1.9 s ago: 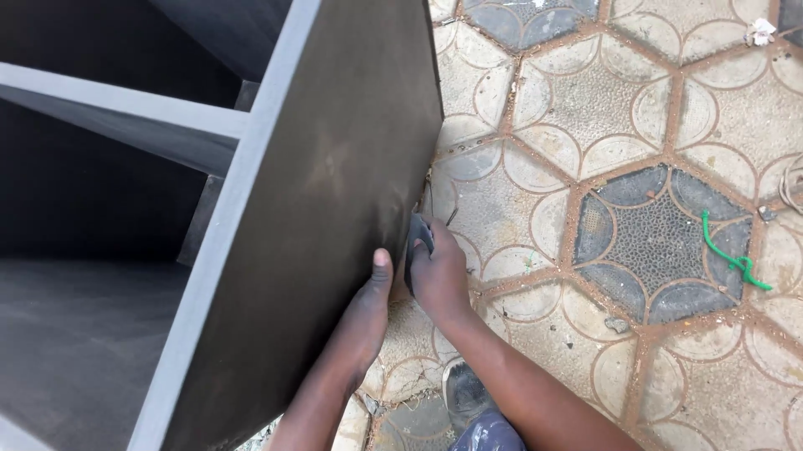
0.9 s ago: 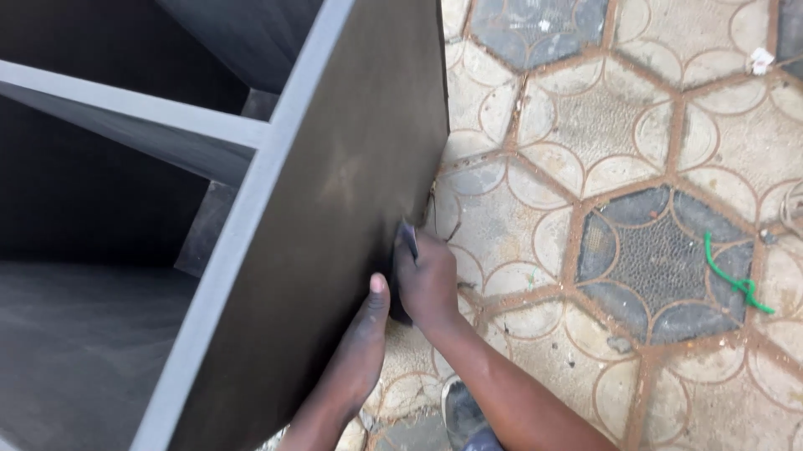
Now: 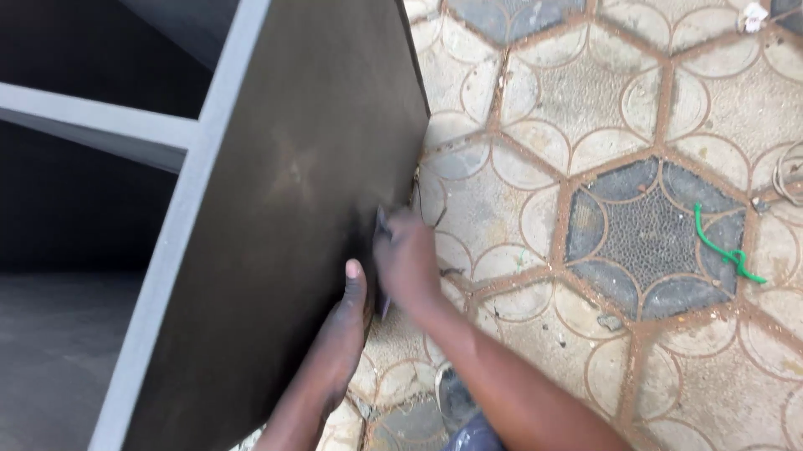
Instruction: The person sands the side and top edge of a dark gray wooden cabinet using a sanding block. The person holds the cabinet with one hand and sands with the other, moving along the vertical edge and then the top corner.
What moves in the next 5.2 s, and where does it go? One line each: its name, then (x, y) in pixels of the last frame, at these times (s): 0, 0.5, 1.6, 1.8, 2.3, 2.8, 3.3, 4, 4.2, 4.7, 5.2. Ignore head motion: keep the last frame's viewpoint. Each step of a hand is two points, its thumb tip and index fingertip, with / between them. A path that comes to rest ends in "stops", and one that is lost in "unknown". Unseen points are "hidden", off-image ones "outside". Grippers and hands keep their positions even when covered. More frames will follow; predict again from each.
folded dark gray sandpaper: (381, 244) (391, 250) (383, 250) (384, 239) (396, 233) (381, 257) (395, 251) (379, 259) (376, 239) (385, 264) (407, 293)
left hand: (351, 260)/(385, 243) (355, 263)/(371, 246) (358, 260)/(368, 236) (362, 261)/(401, 259) (367, 262)/(381, 264) (353, 265)/(384, 248) (354, 259)/(368, 244) (340, 254)/(344, 239) (349, 252)/(383, 284) (345, 231)/(343, 250) (374, 250)/(387, 279)
right hand: (388, 240)/(387, 251) (394, 239)/(392, 246) (386, 240)/(392, 255) (395, 236)/(396, 247) (401, 210)/(404, 227) (378, 243)/(383, 270) (396, 221)/(405, 242) (378, 230)/(375, 260) (374, 222)/(374, 241) (384, 237)/(381, 255) (405, 265)/(384, 256)

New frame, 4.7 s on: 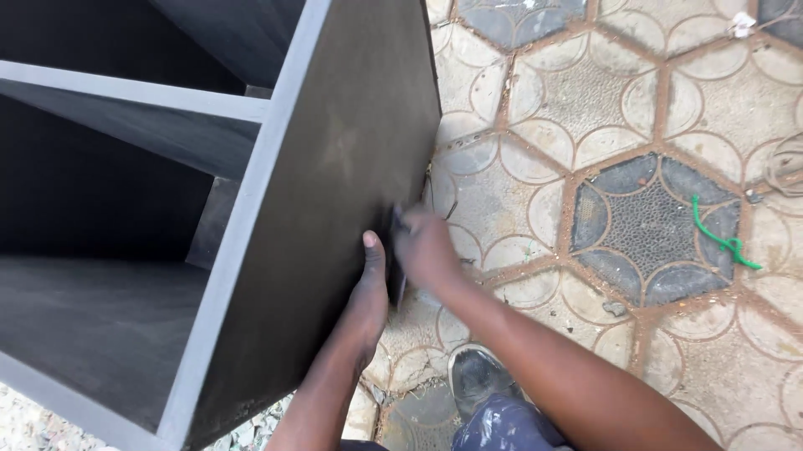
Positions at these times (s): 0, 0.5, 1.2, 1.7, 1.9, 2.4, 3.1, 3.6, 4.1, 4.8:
folded dark gray sandpaper: (398, 251) (422, 275) (404, 339) (415, 293) (426, 286) (400, 253) (393, 197) (398, 222) (394, 217) (400, 234)
left hand: (371, 210)/(361, 234) (391, 234)/(401, 265) (397, 265)/(401, 258) (416, 260)/(424, 254) (399, 253)/(431, 254) (410, 251)/(419, 279) (418, 284)/(420, 267) (410, 270)/(412, 258) (410, 275)/(412, 264) (410, 290)/(414, 269)
right hand: (397, 225)/(394, 242) (423, 246)/(400, 240) (374, 262)/(390, 187) (425, 209)/(422, 207) (424, 250)/(423, 253) (399, 251)/(405, 207) (386, 206)/(393, 156) (405, 239)/(405, 195) (405, 236)/(399, 198) (401, 228)/(397, 207)

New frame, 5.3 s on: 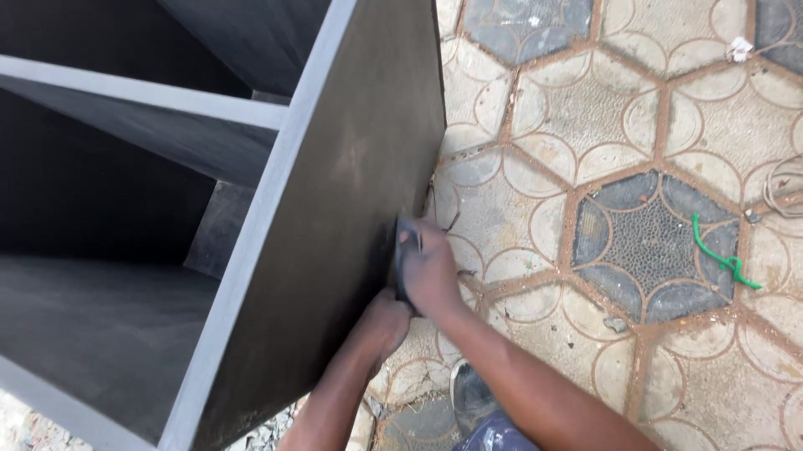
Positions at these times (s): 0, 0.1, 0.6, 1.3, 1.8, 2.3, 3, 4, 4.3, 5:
folded dark gray sandpaper: (405, 254) (408, 247) (405, 248) (414, 228) (411, 221) (411, 239) (411, 228) (418, 240) (418, 243) (407, 251)
left hand: (421, 308)/(425, 293) (420, 314)/(417, 303) (413, 310)/(417, 307) (406, 312)/(404, 253) (405, 310)/(415, 282) (408, 310)/(417, 270) (410, 314)/(413, 302) (411, 314)/(411, 308) (411, 311)/(411, 304) (406, 315)/(408, 309)
right hand: (404, 231)/(394, 232) (410, 218)/(399, 212) (404, 229)/(395, 221) (410, 236)/(418, 201) (406, 232)/(409, 184) (403, 247)/(409, 201) (401, 234)/(405, 196) (414, 243)/(412, 221) (415, 245)/(413, 217) (397, 264)/(407, 222)

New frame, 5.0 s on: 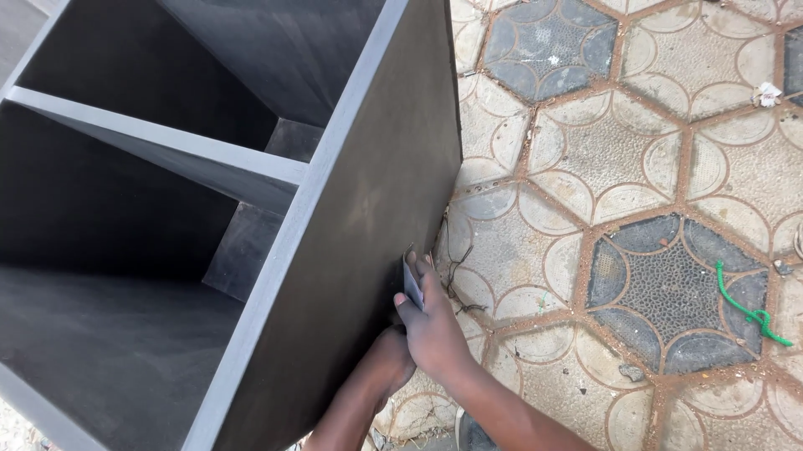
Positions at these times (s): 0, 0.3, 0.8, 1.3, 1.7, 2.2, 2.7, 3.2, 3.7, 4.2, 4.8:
folded dark gray sandpaper: (412, 283) (410, 280) (423, 253) (410, 277) (422, 261) (405, 280) (415, 267) (399, 282) (416, 265) (408, 273) (402, 283)
brown-backed sandpaper sheet: (414, 310) (414, 312) (413, 314) (413, 314) (412, 314) hidden hidden hidden hidden hidden (429, 265)
left hand: (409, 344)/(412, 337) (407, 350)/(411, 343) (398, 355)/(405, 351) (403, 346)/(411, 342) (398, 341)/(407, 340) (398, 345)/(406, 346) (402, 334)/(404, 353) (392, 356)/(405, 358) (396, 360)/(414, 353) (400, 358)/(403, 363) (403, 365)/(412, 364)
right hand: (401, 296)/(413, 254) (397, 302)/(417, 260) (412, 268)/(422, 232) (401, 304)/(412, 257) (409, 272)/(412, 238) (390, 305)/(407, 261) (414, 297)/(428, 234) (388, 312)/(403, 234) (414, 256)/(427, 240) (402, 269)/(418, 238) (397, 281)/(397, 256)

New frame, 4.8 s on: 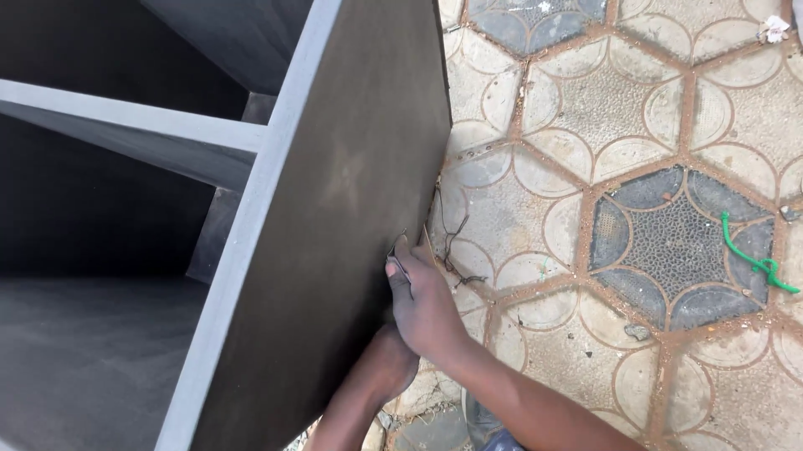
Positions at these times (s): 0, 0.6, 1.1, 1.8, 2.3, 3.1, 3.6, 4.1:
folded dark gray sandpaper: (398, 266) (403, 271) (418, 249) (414, 251) (409, 255) (410, 262) (420, 245) (405, 249)
brown-backed sandpaper sheet: (425, 244) (431, 247) (413, 308) (429, 241) (428, 241) (416, 276) (408, 298) (426, 242)
left hand: (405, 350)/(415, 348) (406, 358)/(404, 355) (407, 344)/(408, 339) (406, 348)/(403, 349) (400, 339)/(401, 354) (411, 350)/(404, 343) (391, 348)/(395, 351) (402, 353)/(398, 355)
right hand: (392, 265)/(390, 238) (405, 274)/(398, 271) (414, 237)/(418, 208) (410, 248)/(412, 213) (404, 249)/(405, 223) (412, 237)/(417, 258) (419, 215)/(410, 234) (404, 247)/(388, 228)

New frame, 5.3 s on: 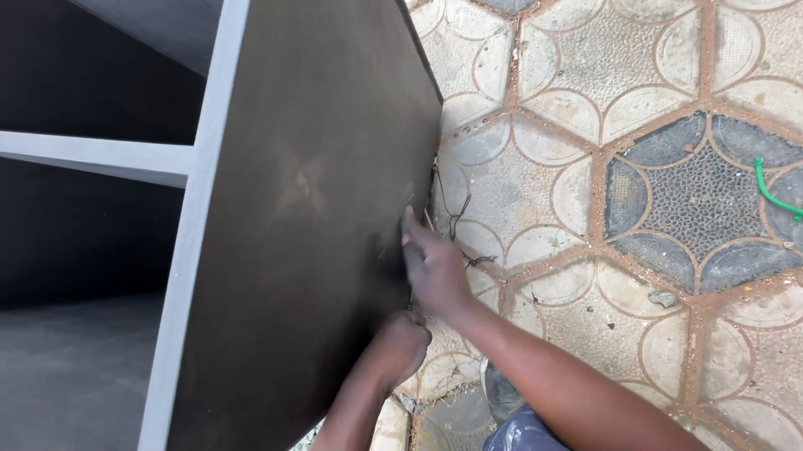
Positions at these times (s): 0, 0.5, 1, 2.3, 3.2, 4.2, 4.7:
folded dark gray sandpaper: (406, 238) (395, 248) (398, 247) (407, 254) (411, 261) (350, 230) (318, 232)
left hand: (416, 347)/(409, 334) (408, 343)/(407, 358) (419, 347)/(414, 336) (444, 318)/(446, 307) (440, 308)/(415, 277) (378, 312)/(385, 264) (383, 331)/(400, 314)
right hand: (409, 242)/(406, 208) (388, 259)/(387, 223) (393, 249)/(389, 219) (405, 265)/(397, 216) (393, 257)/(399, 257) (345, 235)/(327, 208) (330, 226)/(313, 193)

